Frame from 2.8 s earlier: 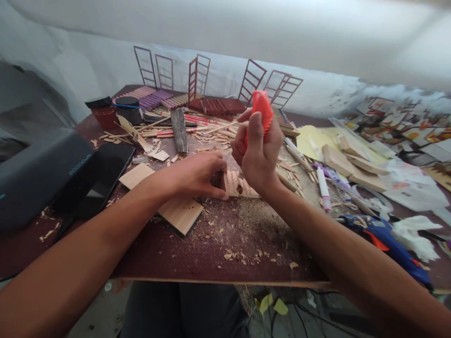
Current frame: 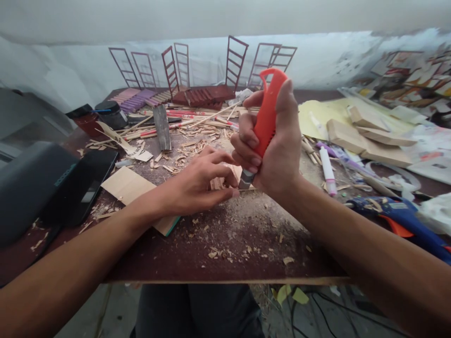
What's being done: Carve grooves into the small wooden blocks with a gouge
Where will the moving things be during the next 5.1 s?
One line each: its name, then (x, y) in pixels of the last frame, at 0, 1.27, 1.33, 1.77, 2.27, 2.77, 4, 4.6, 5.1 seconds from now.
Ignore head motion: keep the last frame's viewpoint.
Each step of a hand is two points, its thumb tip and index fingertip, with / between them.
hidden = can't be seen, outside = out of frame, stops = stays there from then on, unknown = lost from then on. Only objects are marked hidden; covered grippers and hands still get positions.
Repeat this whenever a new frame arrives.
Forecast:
orange utility knife: (265, 124) (249, 129) (248, 129) (247, 128) (243, 131) (248, 129) (248, 133) (357, 59) (271, 128)
grooved wooden block with a knot: (235, 177) (238, 178) (238, 177) (238, 177) (237, 179) (236, 178) (238, 179) (230, 164) (229, 171)
left hand: (238, 192)/(235, 192) (225, 186)/(229, 189) (225, 186)/(230, 189) (223, 187)/(232, 186) (224, 189)/(233, 187) (222, 188)/(235, 187) (224, 189)/(233, 187) (222, 181)/(223, 182) (225, 194)/(228, 168)
right hand: (294, 68)/(253, 106) (267, 73)/(243, 116) (268, 74)/(242, 117) (272, 76)/(239, 117) (258, 89)/(231, 122) (276, 77)/(237, 118) (257, 87)/(240, 120) outside/(320, 56) (267, 137)/(265, 120)

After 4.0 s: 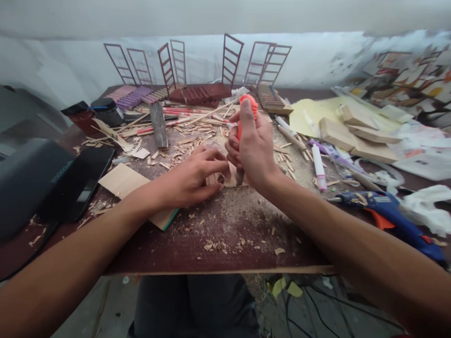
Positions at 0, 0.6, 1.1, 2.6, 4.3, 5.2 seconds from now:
orange utility knife: (242, 130) (338, 63) (265, 126) (269, 133) stops
grooved wooden block with a knot: (233, 175) (226, 161) (225, 167) (223, 186) hidden (240, 165)
small wood-handled gouge: hidden (263, 154) (263, 154) (249, 181) (250, 183) (276, 165)
left hand: (220, 184)/(228, 183) (217, 177)/(218, 178) (220, 189)/(223, 164) (206, 171)/(238, 173) unknown
right hand: (249, 86)/(235, 117) (377, 6)/(307, 56) (261, 134)/(260, 118) (259, 180)/(268, 188) (248, 181)/(263, 194) (286, 169)/(295, 177)

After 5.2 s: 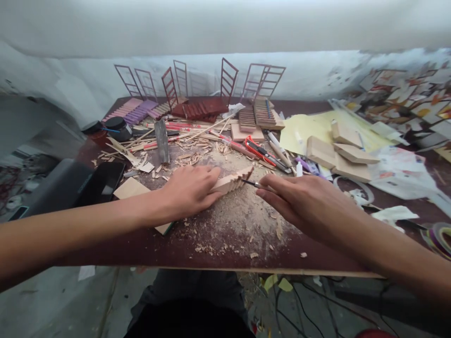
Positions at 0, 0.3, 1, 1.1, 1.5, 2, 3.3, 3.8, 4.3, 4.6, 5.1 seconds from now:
small wood-handled gouge: (256, 185) (255, 194) (243, 189) (244, 190) (243, 191) (243, 192) (246, 195) (245, 195) (245, 195) (244, 195) (242, 201)
left hand: (220, 193)/(212, 184) (218, 196)/(211, 192) (220, 194)/(214, 194) (220, 193)/(214, 195) (220, 193)/(214, 195) (219, 193)/(214, 196) (218, 195)/(214, 199) stops
right hand: (258, 194)/(269, 197) (256, 201)/(267, 207) (248, 197)/(257, 206) (248, 199)/(258, 207) (254, 202)/(257, 207) (263, 206)/(259, 210) (266, 213)/(260, 211) (265, 214)/(258, 212) (273, 217)/(260, 218) (272, 218)/(260, 219) (251, 221)/(243, 219)

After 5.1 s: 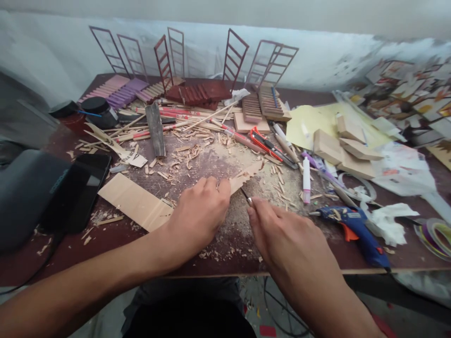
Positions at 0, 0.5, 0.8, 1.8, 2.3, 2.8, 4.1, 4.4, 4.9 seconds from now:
grooved wooden block with a knot: (235, 183) (235, 183) (235, 183) (235, 184) (232, 195) (227, 196) (211, 204) stops
small wood-handled gouge: (250, 201) (250, 201) (251, 199) (255, 195) (264, 193) (264, 196) (240, 197) stops
left hand: (225, 195)/(221, 197) (224, 195)/(221, 198) (225, 195)/(221, 198) (224, 197)/(221, 200) (220, 200)/(209, 202) (224, 185)/(231, 169) (239, 174)/(227, 177) stops
right hand: (262, 223)/(251, 220) (249, 209)/(248, 219) (251, 208)/(249, 219) (253, 199)/(275, 221) (272, 205)/(280, 213) (248, 208)/(247, 203) (254, 203)/(253, 205) (261, 204)/(251, 203) (237, 201)/(253, 213)

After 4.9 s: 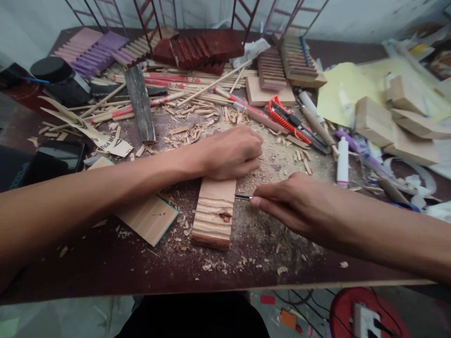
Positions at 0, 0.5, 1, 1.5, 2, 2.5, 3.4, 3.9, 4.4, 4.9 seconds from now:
grooved wooden block with a knot: (216, 205) (217, 182) (211, 189) (212, 187) (229, 199) (225, 195) stops
small wood-handled gouge: (251, 198) (256, 197) (243, 188) (246, 190) (269, 210) (269, 199) (267, 202) (266, 207) (265, 205) (264, 199)
left hand: (255, 162)/(239, 167) (263, 278)/(233, 257) (253, 252)/(243, 250) (257, 254)/(246, 246) (287, 296)/(257, 274) (279, 281)/(247, 265) (260, 257)/(243, 262) (261, 259)/(242, 262) (261, 260)/(242, 262) (257, 262)/(240, 260)
right hand: (251, 201)/(271, 215) (254, 201)/(274, 213) (257, 195)/(267, 201) (248, 193)/(269, 206) (270, 216)/(295, 225) (273, 205)/(298, 216) (270, 204)/(299, 219) (268, 208)/(305, 230) (263, 206)/(304, 228) (281, 206)/(295, 217)

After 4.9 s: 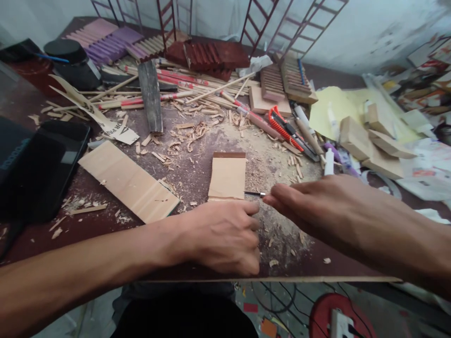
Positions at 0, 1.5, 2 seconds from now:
right hand: (277, 201)/(288, 213) (285, 193)/(286, 205) (259, 203)/(290, 214)

